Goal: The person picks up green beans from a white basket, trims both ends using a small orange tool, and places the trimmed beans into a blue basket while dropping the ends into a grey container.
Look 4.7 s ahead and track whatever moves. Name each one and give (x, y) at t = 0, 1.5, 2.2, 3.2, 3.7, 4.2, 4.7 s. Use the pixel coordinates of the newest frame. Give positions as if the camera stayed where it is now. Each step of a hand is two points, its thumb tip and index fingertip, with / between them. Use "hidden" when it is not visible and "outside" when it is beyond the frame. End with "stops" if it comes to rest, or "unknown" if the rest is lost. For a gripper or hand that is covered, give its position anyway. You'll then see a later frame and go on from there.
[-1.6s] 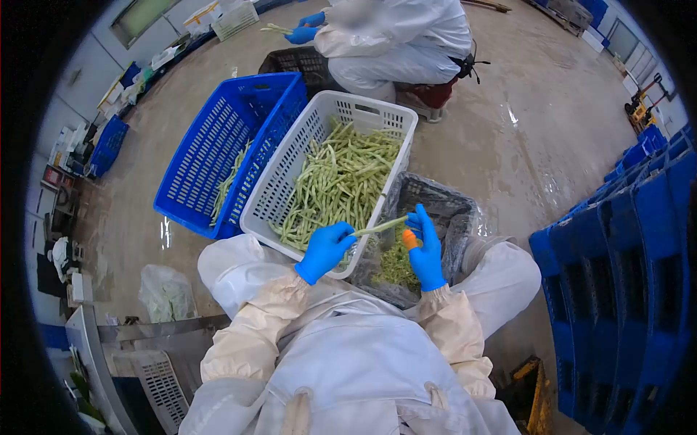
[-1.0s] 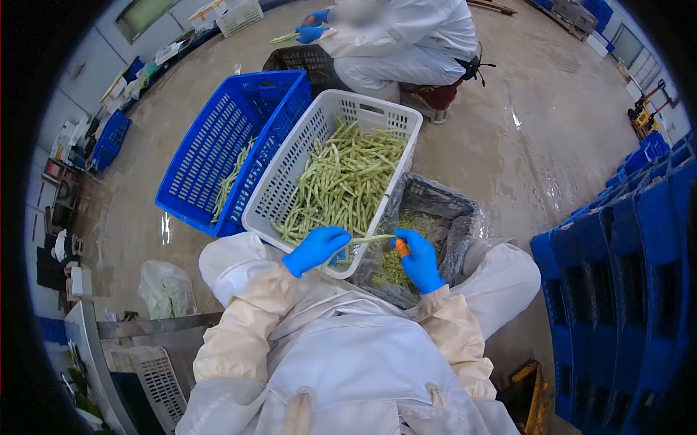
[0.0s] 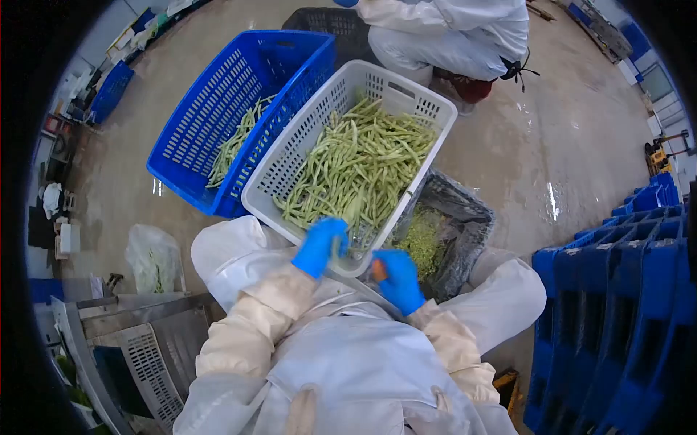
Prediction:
small orange trimming tool: (378, 270) (416, 249) (470, 247) (415, 260) (446, 245) (416, 250) (409, 240)
green bean: (335, 250) (400, 230) (389, 206) (414, 247) (205, 127) hidden hidden
left hand: (335, 219)/(337, 227) (385, 231)/(396, 224) (381, 190)/(386, 185) (406, 252)/(412, 243) (194, 109)/(203, 104) (320, 210)/(320, 208) (348, 188)/(349, 185)
right hand: (383, 264)/(382, 255) (413, 244)/(412, 235) (461, 245)/(456, 243) (414, 259)/(417, 250) (444, 246)/(445, 244) (420, 249)/(426, 234) (408, 239)/(414, 227)

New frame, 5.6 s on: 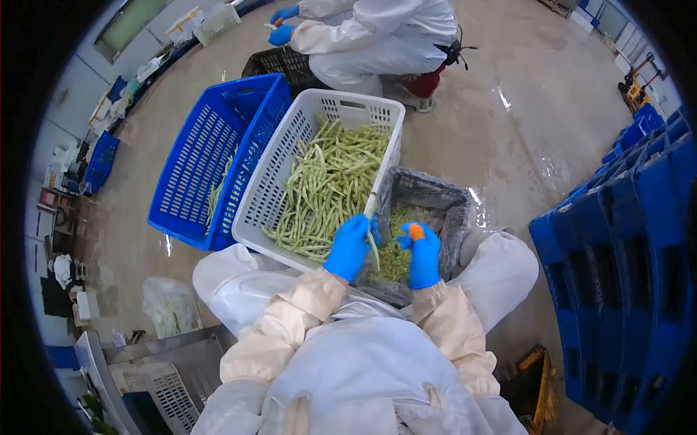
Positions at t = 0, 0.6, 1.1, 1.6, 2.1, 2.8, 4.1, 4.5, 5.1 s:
small orange trimming tool: (415, 232) (387, 249) (377, 254) (353, 265) (398, 232) (380, 239) (371, 256) (378, 247) (391, 246)
green bean: (371, 239) (362, 212) (362, 209) (370, 235) (200, 152) hidden hidden hidden hidden
small bunch of green beans: hidden hidden hidden hidden hidden hidden (344, 217) (366, 214) (376, 239)
left hand: (367, 221)/(372, 219) (345, 188)/(357, 181) (362, 207)/(367, 198) (354, 239)/(365, 229) (251, 181)/(249, 179) (280, 242)/(280, 240) (345, 212)/(351, 208) (367, 232)/(365, 233) (355, 238)/(363, 227)
right hand: (415, 227)/(410, 228) (384, 245)/(371, 245) (374, 251)/(371, 250) (355, 259)/(355, 256) (403, 222)/(406, 217) (377, 237)/(379, 232) (370, 253)/(369, 246) (377, 241)/(379, 237) (386, 244)/(378, 235)

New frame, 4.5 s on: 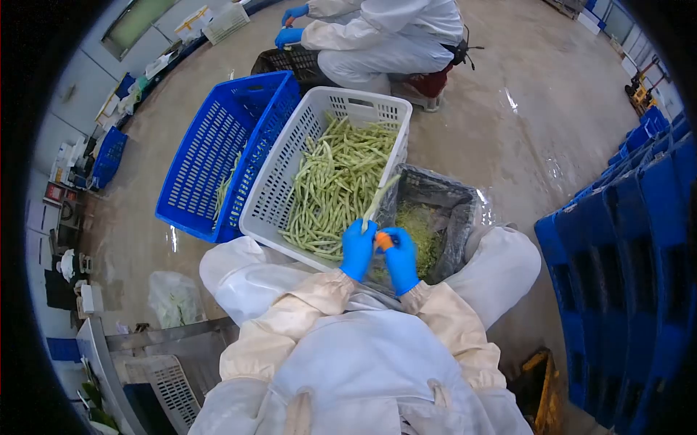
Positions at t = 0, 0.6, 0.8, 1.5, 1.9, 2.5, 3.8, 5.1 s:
small orange trimming tool: (383, 240) (396, 239) (396, 242) (395, 243) (405, 233) (376, 249) (371, 252) (398, 236)
small bunch of green beans: (372, 208) (382, 233) (382, 233) (382, 236) (352, 224) (340, 212) (333, 207) (320, 205)
left hand: (373, 226)/(371, 227) (361, 231)/(369, 220) (361, 233)/(368, 224) (366, 237)/(368, 229) (359, 216)/(362, 211) (342, 201)/(346, 194) (338, 218)/(347, 208) (309, 207)/(320, 211)
right hand: (383, 234)/(385, 231) (391, 237)/(384, 228) (391, 240)/(383, 233) (391, 241)/(385, 239) (406, 230)/(401, 230) (376, 247)/(373, 234) (366, 251)/(363, 245) (395, 234)/(395, 219)

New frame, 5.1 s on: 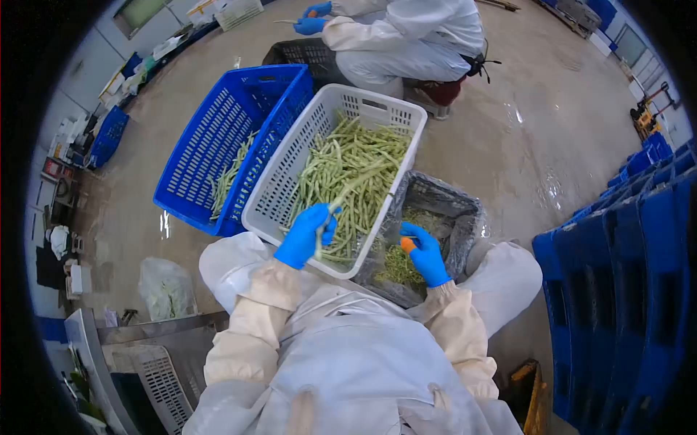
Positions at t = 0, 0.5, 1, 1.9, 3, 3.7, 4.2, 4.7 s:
small orange trimming tool: (407, 244) (376, 263) (370, 267) (405, 244) (421, 244) (391, 248) (387, 241) (385, 253)
small bunch of green beans: (334, 207) (349, 214) (349, 218) (357, 239) (200, 167) hidden hidden hidden
green bean: hidden hidden hidden hidden hidden hidden (315, 175) (351, 223)
left hand: (324, 208)/(333, 213) (342, 206)/(351, 207) (348, 213)/(351, 215) (351, 242)/(357, 242) (254, 163)/(253, 162) (287, 252)/(284, 257) (315, 170)/(320, 174) unknown
right hand: (405, 241)/(406, 227) (373, 260)/(369, 247) (373, 266)/(372, 258) (405, 242)/(403, 230) (423, 242)/(424, 236) (389, 245)/(392, 241) (385, 238)/(387, 228) (382, 249)/(376, 244)

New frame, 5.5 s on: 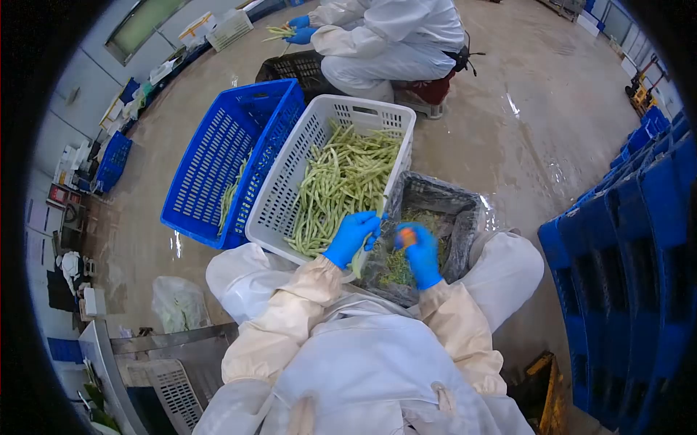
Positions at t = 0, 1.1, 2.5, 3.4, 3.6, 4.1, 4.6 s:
small orange trimming tool: (407, 236) (387, 252) (397, 253) (378, 245) (371, 254) (371, 268) (495, 233)
green bean: (365, 244) (382, 245) hidden hidden hidden hidden hidden
green bean: hidden hidden hidden (326, 189) (340, 198) (368, 200) (343, 219)
left hand: (376, 218)/(382, 219) (380, 251)/(373, 252) (326, 251)/(326, 250) (321, 194)/(328, 198) (333, 196)/(344, 197) (355, 203)/(361, 204) (333, 224)/(337, 231)
right hand: (403, 236)/(400, 231) (387, 251)/(389, 247) (395, 251)/(402, 245) (375, 242)/(377, 234) (369, 248)/(366, 238) (370, 264)/(368, 257) (488, 224)/(485, 220)

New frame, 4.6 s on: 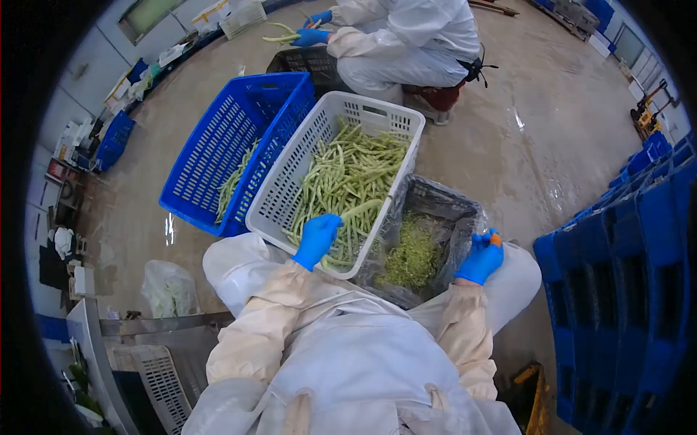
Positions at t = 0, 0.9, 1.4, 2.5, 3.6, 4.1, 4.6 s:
small orange trimming tool: (495, 240) (406, 251) (393, 253) (390, 247) (387, 248) (381, 255) (459, 230)
green bean: (348, 215) (364, 232) (333, 192) hidden hidden hidden hidden
green bean: hidden hidden hidden hidden (352, 205) (368, 201) (375, 215)
left hand: (338, 219)/(341, 227) (345, 234)/(347, 225) (330, 211)/(327, 211) (343, 268)/(344, 267) (338, 190)/(351, 191) (366, 192)/(373, 194) (366, 218)/(372, 217)
right hand: (489, 231)/(486, 227) (402, 248)/(396, 249) (390, 250)/(385, 250) (390, 244)/(393, 237) (385, 244)/(384, 232) (385, 251)/(386, 242) (455, 232)/(457, 227)

